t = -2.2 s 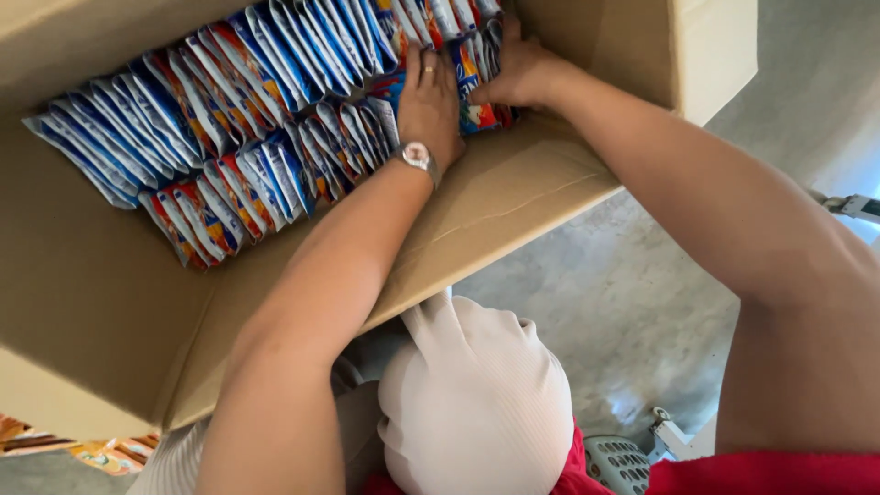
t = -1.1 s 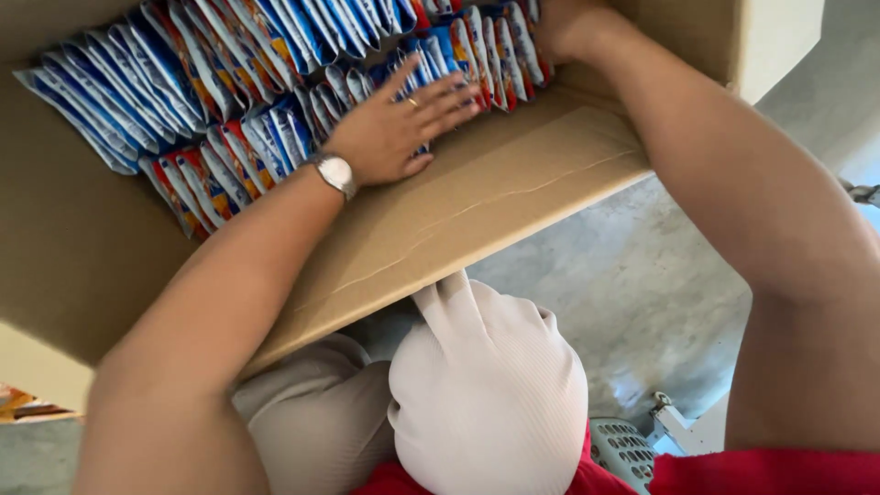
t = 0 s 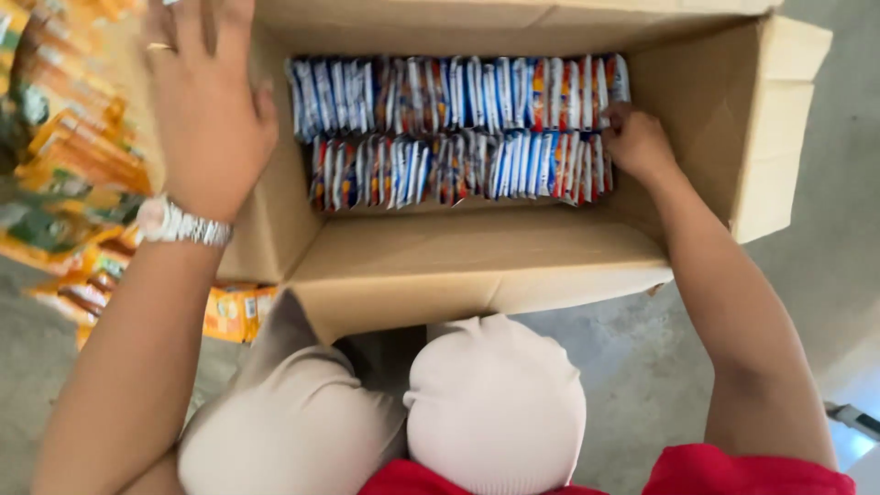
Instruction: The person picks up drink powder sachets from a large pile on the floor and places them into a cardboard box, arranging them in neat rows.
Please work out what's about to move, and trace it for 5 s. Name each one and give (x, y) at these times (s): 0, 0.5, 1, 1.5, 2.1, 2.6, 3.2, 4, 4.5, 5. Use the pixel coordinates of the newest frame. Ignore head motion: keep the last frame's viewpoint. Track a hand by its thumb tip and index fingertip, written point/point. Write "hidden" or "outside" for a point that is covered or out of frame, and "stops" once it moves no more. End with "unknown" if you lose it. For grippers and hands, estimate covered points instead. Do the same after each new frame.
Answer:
left hand: (252, 90)/outside outside (140, 227)/(138, 209) (232, 28)/(236, 18) (186, 51)/(187, 62) (34, 217)/(37, 233) (178, 297)/(173, 294) (8, 270)/outside outside (35, 256)/(24, 236)
right hand: (607, 132)/(606, 115) (559, 153)/(547, 132) (196, 276)/(139, 248) (180, 194)/(210, 177) (196, 184)/(212, 176) (88, 151)/(116, 132) (86, 146)/(107, 141) (90, 238)/(57, 207) (121, 220)/(101, 201) (57, 244)/(23, 228)

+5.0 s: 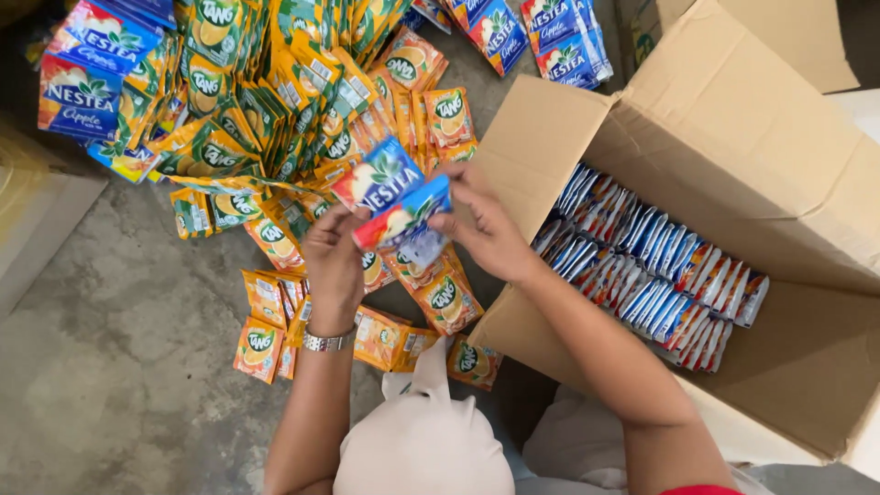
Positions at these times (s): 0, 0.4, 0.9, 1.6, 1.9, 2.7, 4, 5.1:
short Nestea Apple sachet strip: (397, 203) (415, 210) (423, 230) (426, 222) (431, 217) (446, 223) (442, 230) (633, 230)
left hand: (367, 220)/(365, 206) (392, 240)/(388, 227) (388, 243)/(388, 232) (382, 222)/(393, 213) (389, 235)/(394, 218) (398, 239)/(389, 225) (398, 229)/(364, 200) (604, 264)/(614, 219)
right hand: (432, 221)/(422, 205) (438, 213)/(444, 170) (437, 242)/(438, 183) (451, 225)/(444, 199) (448, 228)/(452, 189) (452, 234)/(460, 197) (470, 221)/(455, 198) (639, 241)/(623, 236)

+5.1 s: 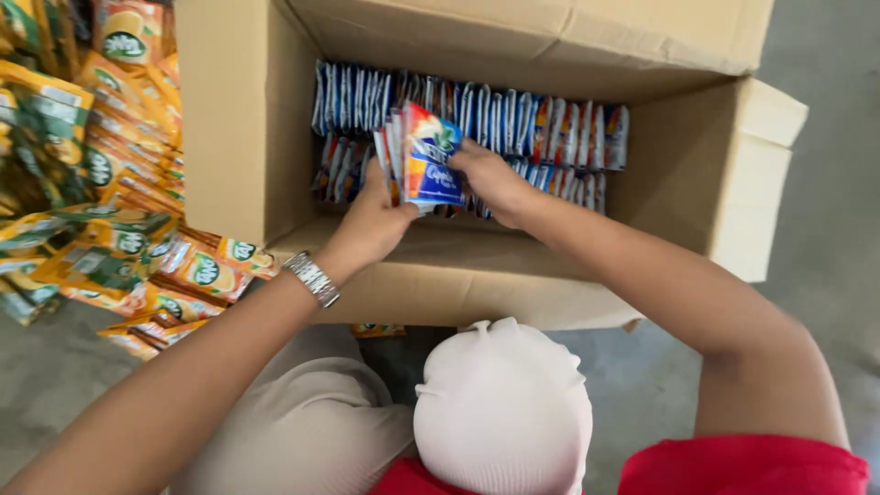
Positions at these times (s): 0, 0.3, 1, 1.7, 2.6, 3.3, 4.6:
short Nestea Apple sachet strip: (421, 157) (369, 124) (310, 92) (314, 153) stops
long Nestea Apple sachet strip: outside outside outside outside (194, 11) (53, 0) (119, 245)
left hand: (413, 205)/(400, 152) (356, 165)/(338, 114) (313, 128)/(271, 58) (42, 15)/outside (242, 57)/(237, 57) outside outside
right hand: (448, 158)/(436, 158) (384, 129)/(373, 128) (309, 123)/(333, 82) (338, 152)/(335, 116) (205, 209)/(229, 200) (164, 132)/(162, 120) (118, 223)/(105, 209)

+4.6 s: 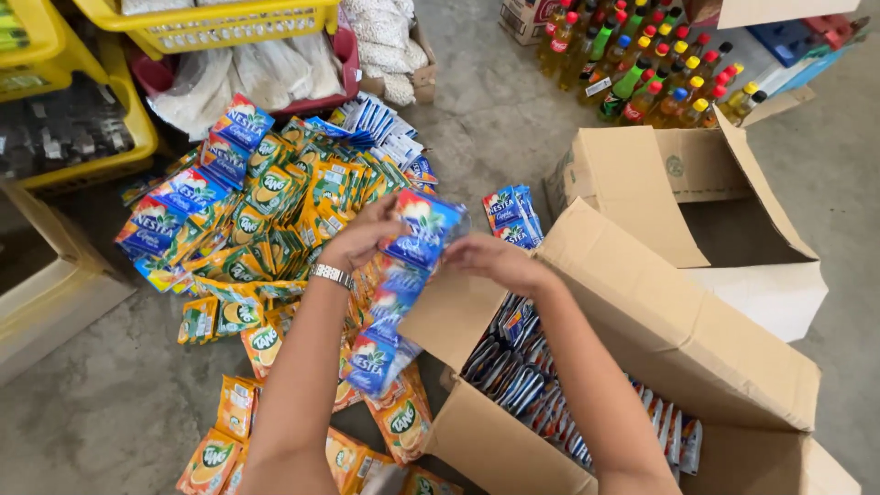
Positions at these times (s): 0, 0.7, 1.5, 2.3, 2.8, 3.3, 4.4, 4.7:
long Nestea Apple sachet strip: (399, 282) (423, 272) (424, 236) (384, 208) (440, 211) (381, 194) (436, 211) (431, 206)
left hand: (408, 229)/(415, 199) (416, 191)/(424, 184) (419, 175)/(421, 164) (353, 119)/(351, 109) (450, 177)/(444, 157) (363, 135)/(346, 111) (440, 184)/(417, 150) (436, 174)/(427, 145)
right hand: (464, 254)/(449, 252) (462, 296)/(436, 270) (452, 272)/(435, 240) (414, 247)/(408, 235) (471, 184)/(480, 182) (411, 259)/(404, 251) (464, 187)/(481, 183) (427, 217)/(452, 174)

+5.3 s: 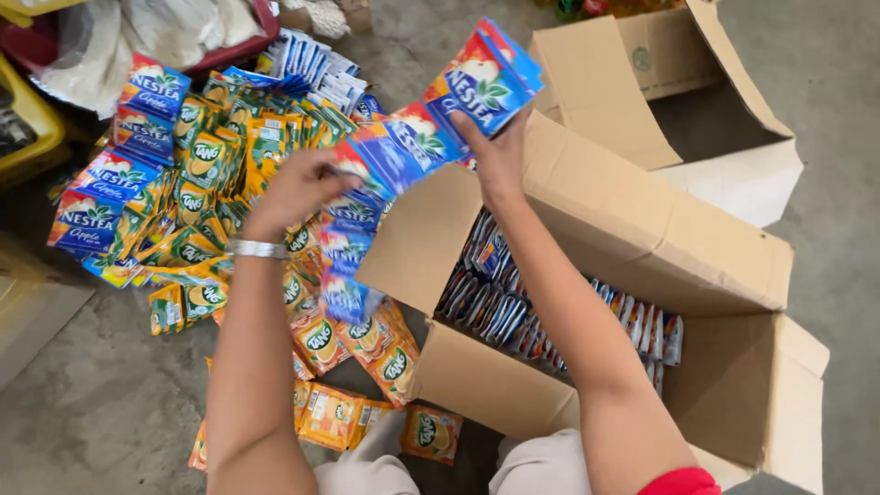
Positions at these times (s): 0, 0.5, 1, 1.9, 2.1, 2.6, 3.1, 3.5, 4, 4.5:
long Nestea Apple sachet strip: (426, 135) (383, 164) (396, 166) (430, 160) (396, 169) (392, 173) (454, 145) (415, 172) (396, 188) (407, 189)
left hand: (357, 184)/(354, 182) (361, 134)/(343, 135) (380, 134)/(358, 140) (368, 179)/(357, 176) (367, 148)/(355, 150) (367, 144)/(354, 146) (370, 208)/(364, 197) (380, 163)/(360, 155) (374, 144)/(336, 129) (381, 147)/(357, 130)
right hand: (456, 114)/(501, 84) (405, 164)/(426, 122) (401, 181)/(427, 134) (443, 160)/(487, 125) (420, 174)/(445, 137) (387, 196)/(421, 151) (475, 143)/(518, 108) (428, 181)/(470, 128) (424, 190)/(438, 143) (413, 191)/(438, 152)

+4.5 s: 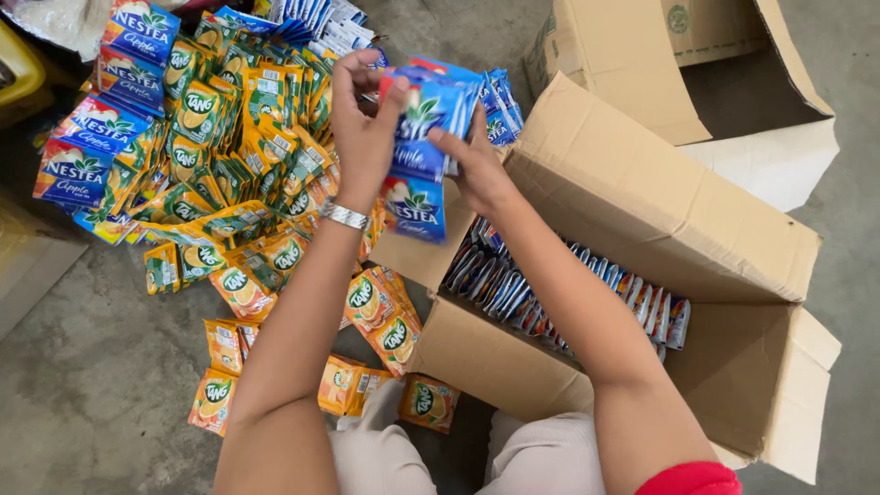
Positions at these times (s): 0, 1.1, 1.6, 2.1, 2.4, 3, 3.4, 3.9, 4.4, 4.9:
open cardboard box: (605, 278) (605, 278) (605, 278) (605, 278) (605, 278) (605, 278) (605, 278) (667, 291) (636, 280) (661, 286)
long Nestea Apple sachet strip: (426, 131) (472, 105) (525, 135) (583, 269) (573, 256) (574, 249) (587, 243) (594, 240) (585, 221) (601, 233)
left hand: (401, 79)/(374, 58) (407, 114)/(427, 91) (516, 155)/(483, 95) (573, 273)/(542, 247) (544, 252)/(542, 240) (540, 246)/(542, 217) (571, 200)/(589, 172) (571, 202)/(558, 172) (566, 159)/(557, 134) (633, 128)/(630, 122)
right hand: (434, 133)/(461, 91) (489, 117)/(512, 88) (539, 158)/(555, 113) (580, 279)/(593, 259) (569, 272)/(599, 242) (573, 285)/(595, 234) (599, 273)/(614, 245) (613, 274)/(613, 246) (591, 245)/(604, 227) (621, 246)/(617, 252)

